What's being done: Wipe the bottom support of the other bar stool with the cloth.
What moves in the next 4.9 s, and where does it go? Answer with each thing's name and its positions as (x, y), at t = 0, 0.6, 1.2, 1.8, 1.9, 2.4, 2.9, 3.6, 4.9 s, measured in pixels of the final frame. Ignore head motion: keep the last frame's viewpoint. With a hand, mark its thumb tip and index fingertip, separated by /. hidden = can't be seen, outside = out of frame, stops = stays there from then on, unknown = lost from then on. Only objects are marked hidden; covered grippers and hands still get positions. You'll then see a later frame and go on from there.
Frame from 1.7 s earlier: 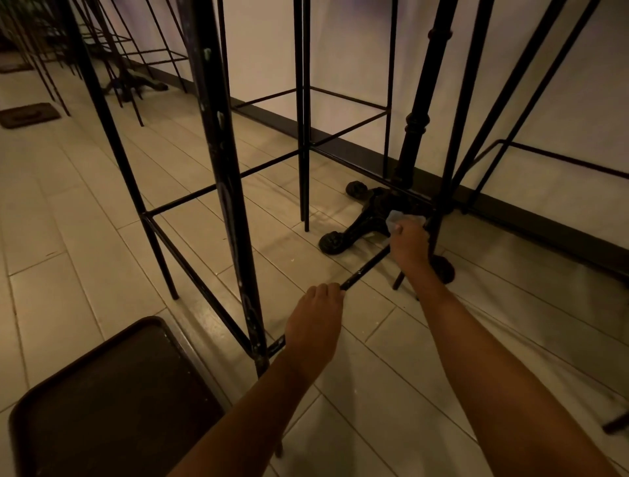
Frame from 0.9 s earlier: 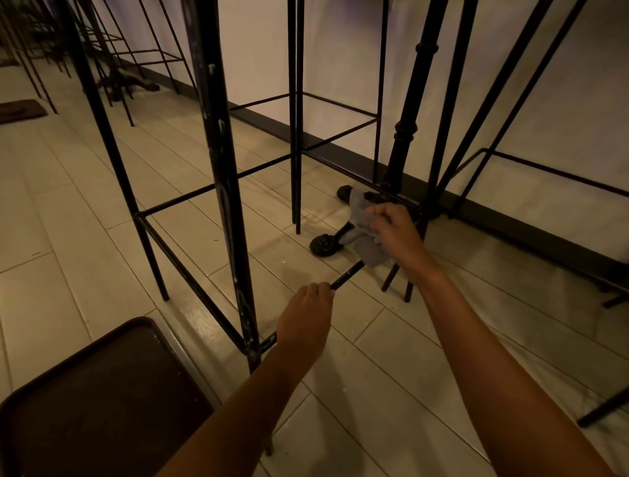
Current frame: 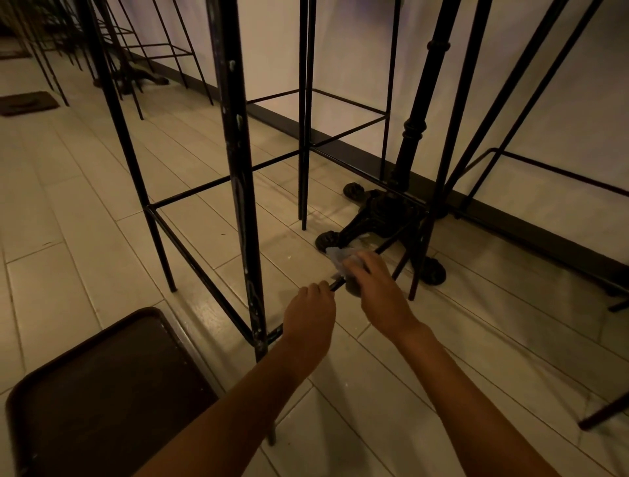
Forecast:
gray cleaning cloth: (344, 264) (326, 275) (331, 282) (336, 288) (339, 286) hidden hidden hidden (277, 346)
left hand: (329, 297)/(327, 280) (322, 287)/(318, 258) (348, 291)/(338, 269) (332, 316)/(328, 308) (340, 305)/(331, 305) (319, 300)/(319, 276) (306, 321)/(310, 291) (291, 335)/(299, 308) (289, 347)/(303, 312)
right hand: (356, 276)/(340, 263) (338, 297)/(328, 260) (378, 275)/(355, 248) (374, 279)/(357, 255) (374, 279)/(357, 252) (362, 275)/(356, 253) (359, 273)/(356, 248) (351, 278)/(351, 257) (352, 281)/(351, 256)

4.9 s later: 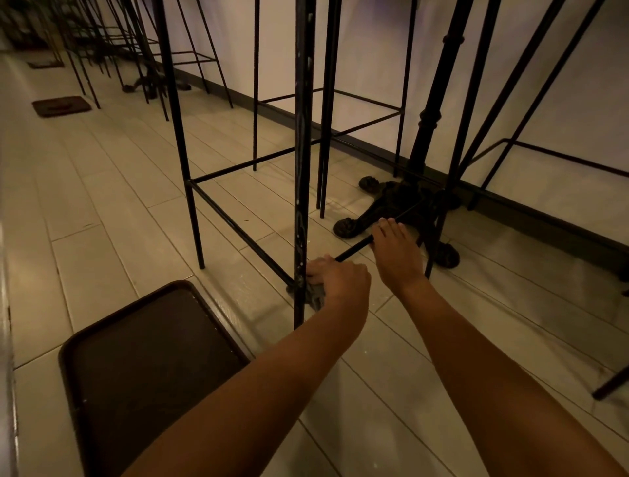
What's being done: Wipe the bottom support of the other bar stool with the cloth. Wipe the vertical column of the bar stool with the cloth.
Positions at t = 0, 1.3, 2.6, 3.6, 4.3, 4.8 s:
gray cleaning cloth: (311, 292) (284, 327) (274, 251) (258, 61) outside outside
left hand: (322, 292)/(333, 265) (263, 337)/(288, 323) (253, 272)/(279, 242) (285, 285)/(304, 255) (293, 289)/(308, 258) (293, 285)/(306, 257)
right hand: (376, 243)/(375, 221) (342, 262)/(339, 259) (287, 260)/(289, 259) (260, 52)/(281, 21) (302, 50)/outside outside

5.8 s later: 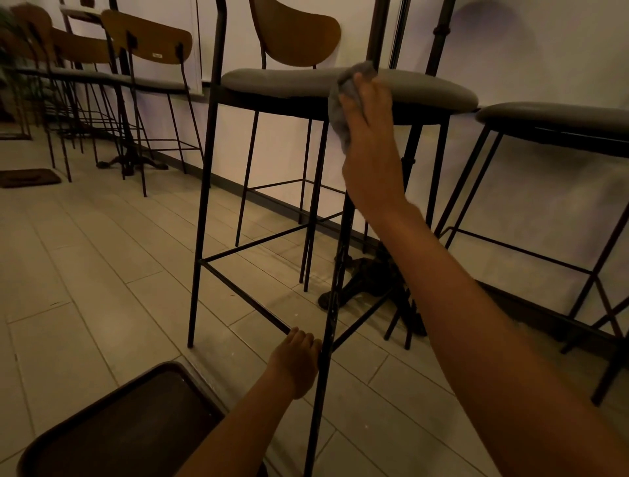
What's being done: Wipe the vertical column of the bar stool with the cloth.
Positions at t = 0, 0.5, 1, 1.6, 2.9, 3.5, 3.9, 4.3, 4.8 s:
gray cleaning cloth: (345, 100) (339, 148) (333, 190) (327, 242) (328, 258) (324, 288) (323, 287) (316, 318) (324, 320)
left hand: (314, 355)/(319, 331) (316, 354)/(319, 329) (315, 356)/(317, 332) (319, 351)/(320, 337) (321, 356)/(320, 344) (309, 378)/(312, 364) (307, 381)/(312, 365) (308, 344)/(312, 326) (334, 339)/(331, 318)

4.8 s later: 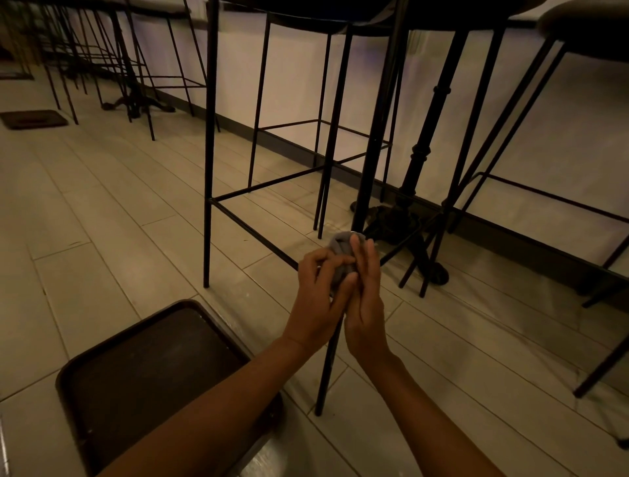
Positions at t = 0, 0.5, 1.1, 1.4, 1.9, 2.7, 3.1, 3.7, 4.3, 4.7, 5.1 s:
gray cleaning cloth: (343, 256) (351, 262) (345, 298) (342, 296) (343, 313) (339, 333) (338, 337) (334, 349) (332, 364) (333, 373) (333, 373)
left hand: (354, 275)/(351, 255) (354, 286)/(343, 245) (344, 307)/(338, 276) (344, 301)/(338, 274) (330, 306)/(337, 299) (336, 338)/(337, 326) (333, 341)/(336, 329) (339, 345)/(329, 339) (333, 358)/(328, 349) (330, 369)/(325, 354) (333, 368)/(328, 356)
right hand: (352, 272)/(369, 237) (370, 214)/(375, 195) (356, 215)/(361, 198) (355, 217)/(365, 198) (354, 222)/(365, 203) (349, 251)/(352, 238) (348, 255)/(351, 239) (341, 279)/(342, 268) stops

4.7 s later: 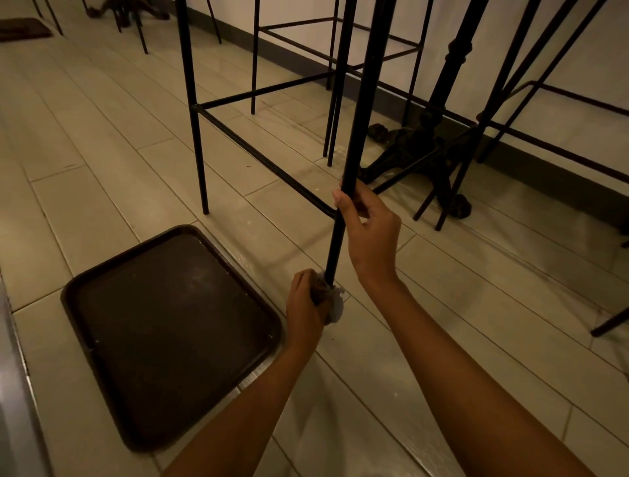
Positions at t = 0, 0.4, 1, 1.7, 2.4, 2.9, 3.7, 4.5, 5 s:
gray cleaning cloth: (330, 299) (331, 299) (328, 313) (328, 326) (324, 336) (325, 339) (323, 336) (328, 325) (336, 288)
left hand: (328, 295)/(323, 280) (331, 295)/(326, 282) (327, 309)/(322, 304) (324, 317)/(323, 301) (320, 329)/(324, 318) (326, 328)/(326, 320) (327, 329)/(328, 323) (331, 309)/(327, 301) (330, 284)/(333, 265)

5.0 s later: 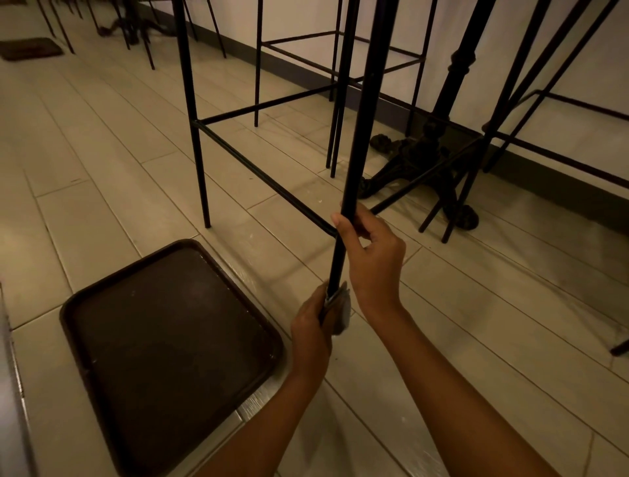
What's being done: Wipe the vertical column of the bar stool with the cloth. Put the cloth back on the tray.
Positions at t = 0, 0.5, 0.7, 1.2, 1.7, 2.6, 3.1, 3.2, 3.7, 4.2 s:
gray cleaning cloth: (338, 309) (330, 347) (326, 354) (320, 345) (291, 306) (183, 283) (178, 304) (182, 309) (189, 323) (186, 322)
left hand: (332, 304)/(335, 284) (330, 331)/(333, 321) (327, 343)/(323, 333) (339, 335)/(320, 327) (307, 292)/(325, 282) (171, 251)/(179, 257) (164, 295)/(168, 275) (168, 297)/(172, 280) (182, 306)/(185, 289) (178, 291)/(169, 269)
right hand: (337, 215)/(343, 201) (337, 217)/(344, 200) (337, 217)/(346, 198) (337, 218)/(346, 198) (303, 272)/(305, 256) (195, 264)/(200, 269) (188, 310)/(201, 293) (192, 315)/(205, 299) (201, 331)/(199, 325) (197, 309)/(212, 289)

